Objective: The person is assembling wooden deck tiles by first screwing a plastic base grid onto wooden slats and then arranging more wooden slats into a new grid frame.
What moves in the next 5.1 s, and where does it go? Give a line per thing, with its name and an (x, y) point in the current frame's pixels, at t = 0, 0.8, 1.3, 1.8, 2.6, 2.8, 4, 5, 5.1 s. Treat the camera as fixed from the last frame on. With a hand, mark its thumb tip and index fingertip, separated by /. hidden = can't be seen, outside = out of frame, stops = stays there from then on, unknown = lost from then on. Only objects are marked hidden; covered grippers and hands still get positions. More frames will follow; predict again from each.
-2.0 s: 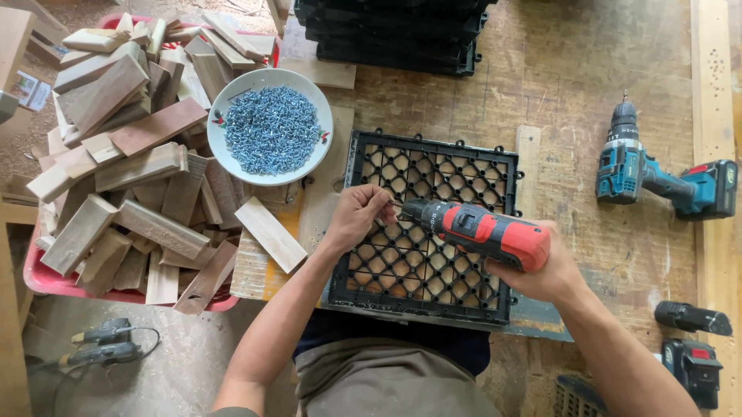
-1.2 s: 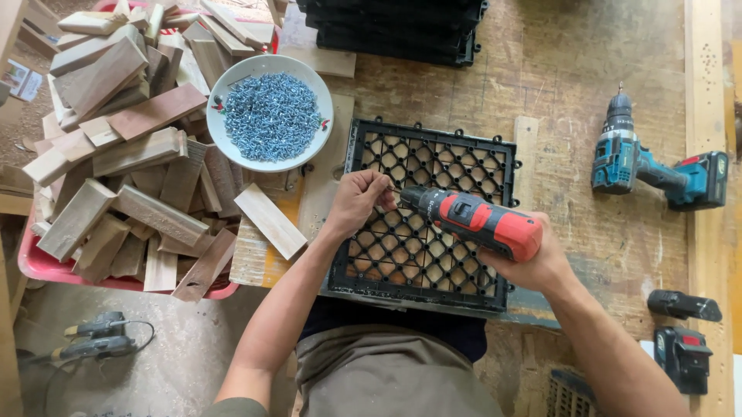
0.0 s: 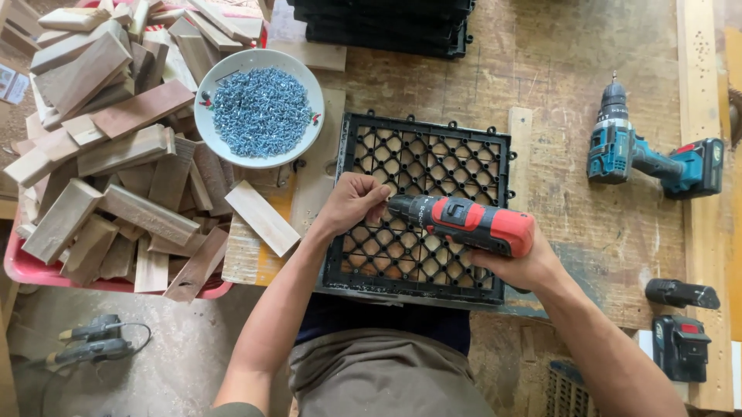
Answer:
red cordless drill: (473, 222) (537, 282) (525, 291) (515, 288) (485, 303) (487, 298) (524, 208) (557, 243) (555, 241)
left hand: (391, 188)/(385, 208) (372, 175)/(391, 204) (378, 178)/(393, 203) (381, 181)/(394, 205) (383, 185)/(395, 205) (390, 187)/(394, 204) (242, 125)/(242, 107) (431, 179)/(433, 185) (430, 181)/(431, 185)
right hand: (466, 258)/(471, 239) (558, 320)/(571, 310) (547, 324)/(517, 293) (541, 318)/(528, 303) (505, 320)/(482, 288) (507, 318)/(476, 279) (530, 242)/(541, 236) (553, 275)/(564, 265) (551, 273)/(560, 262)

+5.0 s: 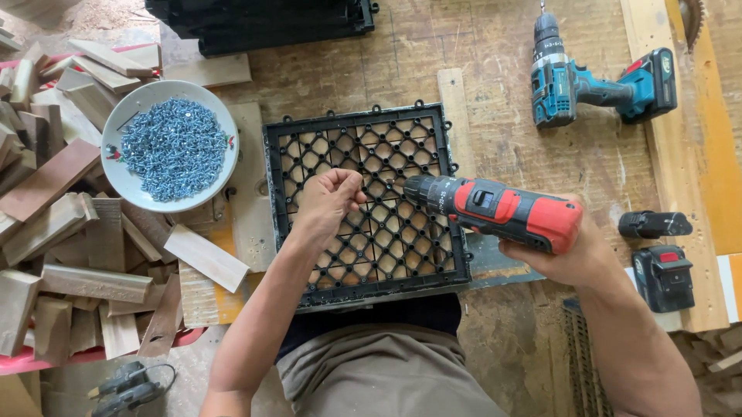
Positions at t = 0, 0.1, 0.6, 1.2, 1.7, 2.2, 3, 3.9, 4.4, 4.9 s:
red cordless drill: (504, 210) (502, 208) (483, 206) (481, 209) (484, 224) (528, 209) (480, 188) (463, 183) (471, 189) (475, 195)
small metal screw: hidden hidden (368, 187) (365, 189) (374, 197) (422, 209) hidden hidden hidden hidden
left hand: (360, 175)/(364, 181) (359, 178)/(361, 181) (361, 184)/(367, 182) (358, 188)/(361, 181) (369, 197)/(371, 189) (343, 211)/(343, 188) (176, 166)/(170, 158) (182, 157)/(176, 144) (173, 151)/(175, 143) (194, 153)/(190, 151)
right hand: (506, 243)/(515, 231) (503, 243)/(510, 229) (491, 240)/(506, 234) (482, 239)/(492, 234) (475, 245)/(487, 243) (548, 247)/(562, 239) (506, 216)/(513, 207) (496, 201)/(500, 192) (501, 209)/(499, 198) (484, 227)/(488, 202)

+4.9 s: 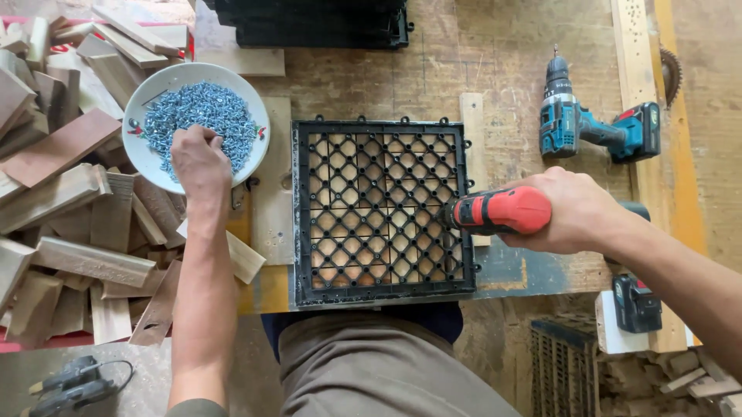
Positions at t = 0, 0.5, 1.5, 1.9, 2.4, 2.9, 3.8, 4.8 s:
red cordless drill: (501, 211) (501, 208) (510, 213) (511, 210) (521, 205) (522, 202) (465, 213) (477, 249)
left hand: (217, 140)/(213, 137) (213, 142)/(212, 137) (391, 213)/(384, 185) (415, 229)/(416, 200) (430, 230)/(429, 199) (412, 203)/(415, 202) (226, 138)/(221, 139) (371, 170)/(381, 176)
right hand: (508, 241)/(511, 218) (499, 240)/(504, 213) (523, 244)/(523, 228) (522, 243)/(520, 228) (530, 239)/(523, 219) (523, 239)/(535, 229) (431, 242)/(442, 229) (454, 268)/(461, 254)

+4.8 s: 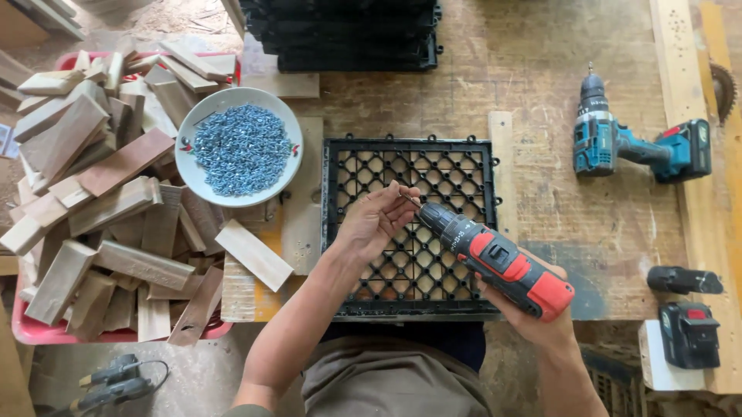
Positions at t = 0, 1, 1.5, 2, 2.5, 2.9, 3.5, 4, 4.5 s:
red cordless drill: (504, 264) (541, 273) (535, 271) (541, 277) (587, 276) (560, 240) (525, 218) (543, 235) (574, 235)
small metal screw: (405, 193) (441, 206) (432, 206) (436, 211) (467, 248) hidden hidden hidden hidden
left hand: (398, 184)/(408, 189) (429, 189)/(437, 194) (426, 193)/(433, 200) (435, 203)/(435, 209) (457, 237)/(456, 226) (451, 291)/(452, 202) (452, 291)/(452, 203) (332, 164)/(328, 142) (244, 150)/(238, 147)
right hand: (480, 283)/(487, 268) (516, 293)/(519, 286) (505, 295)/(546, 279) (512, 294)/(529, 262) (590, 313)/(569, 257) (574, 273)/(564, 252) (547, 247)/(537, 219) (558, 259)/(521, 210) (548, 264)/(557, 248)

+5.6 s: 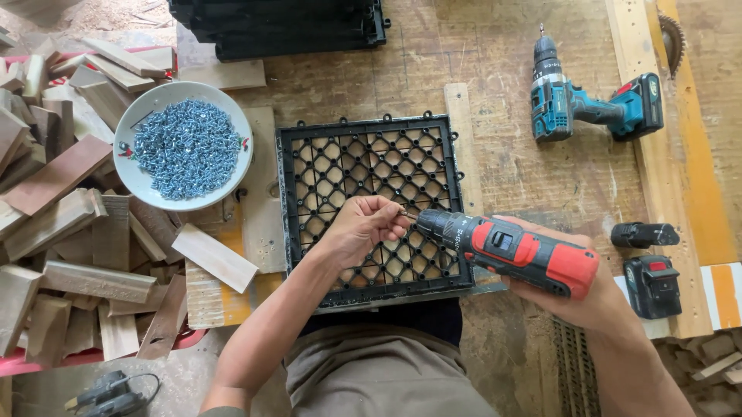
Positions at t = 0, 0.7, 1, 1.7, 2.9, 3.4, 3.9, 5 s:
red cordless drill: (517, 251) (541, 274) (523, 269) (494, 277) (531, 242) (515, 261) (453, 240) (446, 190)
small metal screw: (402, 211) (442, 261) (434, 261) hidden hidden hidden hidden hidden
left hand: (399, 206)/(402, 214) (404, 234)/(405, 196) (404, 235)/(407, 195) (404, 234)/(407, 194) (343, 182)/(327, 142) (326, 174)/(324, 145) (304, 170)/(325, 147) (255, 134)/(278, 107)
right hand: (506, 282)/(502, 233) (556, 310)/(521, 249) (547, 297)/(499, 248) (519, 283)/(488, 254) (536, 268)/(515, 220) (518, 284)/(495, 236) (457, 268)/(441, 223) (448, 224)/(455, 212)

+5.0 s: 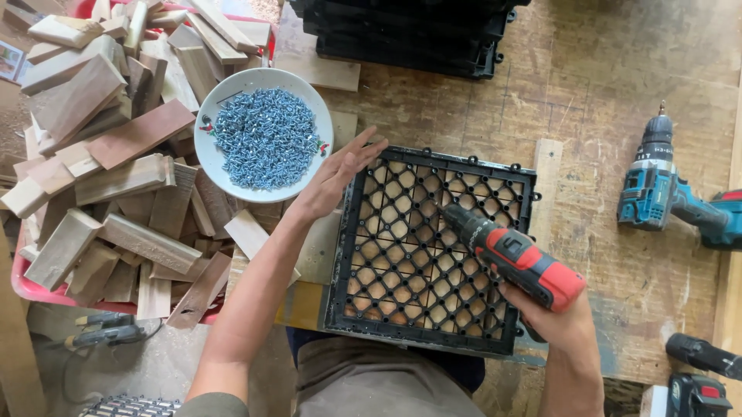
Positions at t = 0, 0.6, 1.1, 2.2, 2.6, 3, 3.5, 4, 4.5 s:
red cordless drill: (519, 257) (587, 262) (588, 272) (610, 291) (571, 180) (569, 173) (605, 241) stops
left hand: (353, 158)/(375, 127) (357, 165)/(384, 134) (366, 158)/(393, 135) (392, 186)/(391, 141) (377, 174)/(377, 136) (385, 169)/(383, 139) (411, 159)/(384, 140) (411, 136)/(387, 147) (396, 160)/(390, 166)
right hand: (507, 287)/(518, 278) (549, 285)/(559, 266) (541, 291)/(557, 274) (576, 305)/(606, 275) (574, 191)/(591, 149) (567, 185)/(589, 143) (544, 207)/(553, 168) (475, 165)/(506, 170) (512, 194)/(515, 170)

